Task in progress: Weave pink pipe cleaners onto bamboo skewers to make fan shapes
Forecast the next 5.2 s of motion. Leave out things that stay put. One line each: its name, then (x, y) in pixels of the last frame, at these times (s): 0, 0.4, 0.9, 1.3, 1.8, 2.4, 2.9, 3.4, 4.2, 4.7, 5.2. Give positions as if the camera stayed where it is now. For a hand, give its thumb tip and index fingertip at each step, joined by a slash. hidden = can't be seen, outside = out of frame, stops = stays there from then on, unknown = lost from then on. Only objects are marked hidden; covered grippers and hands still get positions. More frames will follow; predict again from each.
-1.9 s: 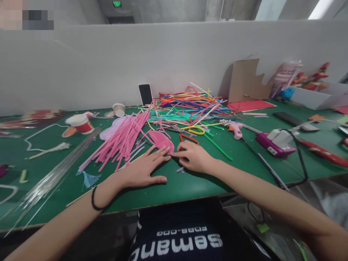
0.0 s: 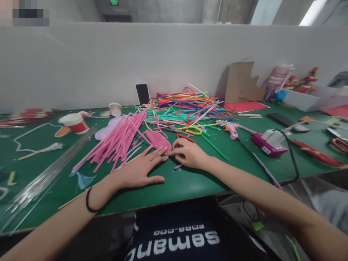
pink pipe-cleaner fan on bamboo skewer: (159, 141) (159, 141) (169, 150) (176, 163) (172, 142) (175, 144) (177, 148) (185, 172) stops
left hand: (164, 182)/(169, 159) (151, 146)/(147, 147) (153, 148)/(154, 150) (159, 157)/(162, 159) (156, 148)/(157, 145) (159, 150)/(160, 148) (160, 153)/(163, 150) (167, 166)/(170, 167) stops
right hand: (176, 155)/(168, 156) (181, 145)/(173, 141) (183, 128)/(180, 127) (180, 131)/(181, 123) (169, 147)/(167, 144) (169, 150)/(168, 146) (170, 140)/(169, 143) (181, 133)/(172, 128) (179, 132)/(168, 121) (172, 141)/(164, 140) (172, 141)/(164, 141)

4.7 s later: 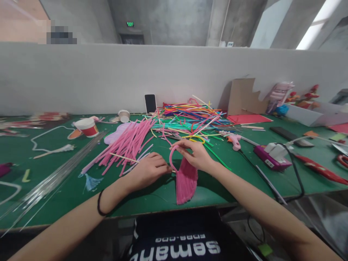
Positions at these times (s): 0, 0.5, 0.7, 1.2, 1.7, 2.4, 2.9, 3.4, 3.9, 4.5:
pink pipe-cleaner fan on bamboo skewer: (186, 179) (186, 180) (186, 179) (188, 171) (187, 170) (173, 164) (175, 143) (175, 145) (172, 144) (169, 141)
left hand: (169, 172)/(172, 172) (170, 172)/(173, 172) (169, 171)/(172, 171) (167, 169)/(173, 167) (165, 167)/(170, 167) (158, 154)/(165, 152) (174, 144)/(175, 139) (171, 143)/(172, 139) (171, 139)/(169, 137) (168, 139)/(166, 138)
right hand: (177, 149)/(170, 148) (178, 149)/(170, 149) (179, 149)/(170, 143) (181, 151)/(177, 145) (185, 146)/(182, 146) (174, 156)/(172, 155) (182, 141)/(181, 128) (183, 139)/(180, 137) (183, 140)/(178, 137) (188, 135)/(185, 137)

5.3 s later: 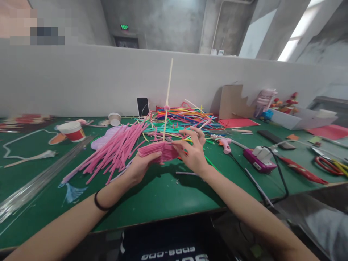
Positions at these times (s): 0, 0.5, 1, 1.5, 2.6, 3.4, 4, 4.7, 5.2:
pink pipe-cleaner fan on bamboo skewer: (162, 151) (161, 152) (150, 144) (148, 141) (157, 148) (139, 139) (135, 137) (153, 161) (134, 149)
left hand: (164, 152)/(166, 145) (165, 153)/(167, 145) (157, 144)/(153, 140) (154, 139)/(150, 138) (167, 152)/(163, 154) (155, 139)/(151, 140) (150, 137)/(145, 138) (158, 148)/(158, 137) (149, 137)/(146, 137)
right hand: (177, 145)/(174, 145) (176, 147)/(172, 147) (176, 147)/(175, 145) (175, 143)/(177, 143) (172, 149)/(173, 148) (161, 145)/(162, 148) (160, 144)/(161, 149) (168, 139)/(165, 139) (185, 125)/(177, 114)

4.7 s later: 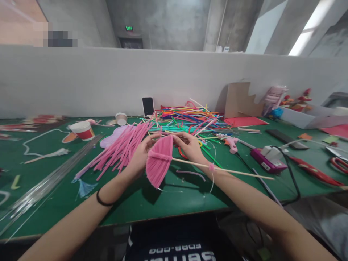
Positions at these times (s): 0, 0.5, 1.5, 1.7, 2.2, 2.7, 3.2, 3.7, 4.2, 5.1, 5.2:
pink pipe-cleaner fan on bamboo skewer: (159, 159) (141, 147) (153, 106) (155, 104) (157, 98) (157, 100) (153, 112) (155, 117) (155, 121) (154, 123) (153, 124)
left hand: (164, 146)/(163, 136) (155, 135)/(152, 135) (173, 99)/(170, 101) (174, 99)/(173, 100) (174, 100)/(173, 102) (173, 103)/(168, 105) (165, 103)/(161, 109) (167, 103)/(162, 112) (171, 112)/(166, 117) (171, 114)/(170, 119) (171, 115)/(170, 119)
right hand: (173, 137)/(170, 137) (190, 123)/(183, 113) (172, 92)/(167, 88) (173, 91)/(167, 88) (172, 92)/(168, 91) (173, 96)/(169, 98) (175, 98)/(174, 104) (172, 102)/(171, 107) (172, 106)/(171, 111) (168, 107)/(167, 112) (167, 108)/(167, 112)

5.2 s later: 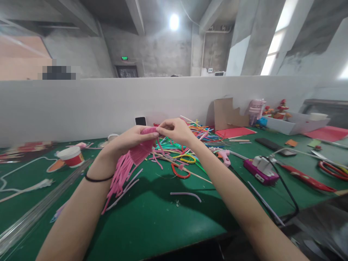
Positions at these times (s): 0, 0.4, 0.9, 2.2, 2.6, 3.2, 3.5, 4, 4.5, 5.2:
pink pipe-cleaner fan on bamboo skewer: (143, 146) (145, 146) (139, 137) (129, 134) (131, 133) (146, 140) (154, 143) (165, 159) (170, 168) (150, 163)
left hand: (160, 136)/(160, 140) (161, 137)/(159, 141) (149, 121)/(146, 128) (127, 126)/(127, 123) (134, 125)/(133, 123) (156, 131)/(162, 129) (166, 135)/(170, 133) (166, 164)/(171, 147) (177, 183)/(174, 159) (161, 163)/(161, 162)
right hand: (156, 130)/(156, 134) (158, 130)/(157, 132) (168, 114)/(165, 116) (215, 98)/(222, 79) (197, 106)/(194, 98) (165, 120)/(166, 119) (162, 121)/(162, 124) (172, 132)/(170, 139) (173, 148)/(173, 151) (182, 170)/(186, 163)

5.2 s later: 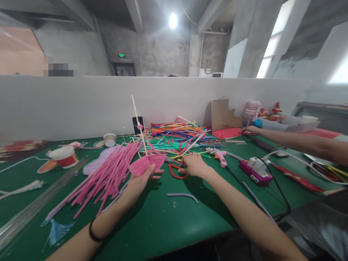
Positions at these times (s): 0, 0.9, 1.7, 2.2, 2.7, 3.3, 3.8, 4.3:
pink pipe-cleaner fan on bamboo skewer: (147, 164) (146, 163) (141, 159) (132, 157) (130, 157) (137, 155) stops
scissors with red and yellow handles: (177, 165) (176, 164) (178, 159) (176, 145) (181, 155) (177, 157) (175, 160) (174, 162)
left hand: (158, 164)/(158, 163) (155, 165)/(157, 165) (147, 159)/(148, 162) (142, 155)/(147, 158) (147, 161)/(147, 162) (151, 161)/(153, 159) (150, 164)/(154, 163) (145, 160)/(149, 162)
right hand: (179, 170)/(183, 164) (177, 170)/(182, 160) (176, 162)/(182, 153) (182, 145)/(172, 149) (172, 159)/(173, 148) (173, 162)/(173, 150) (170, 169)/(169, 152) (168, 174)/(169, 156)

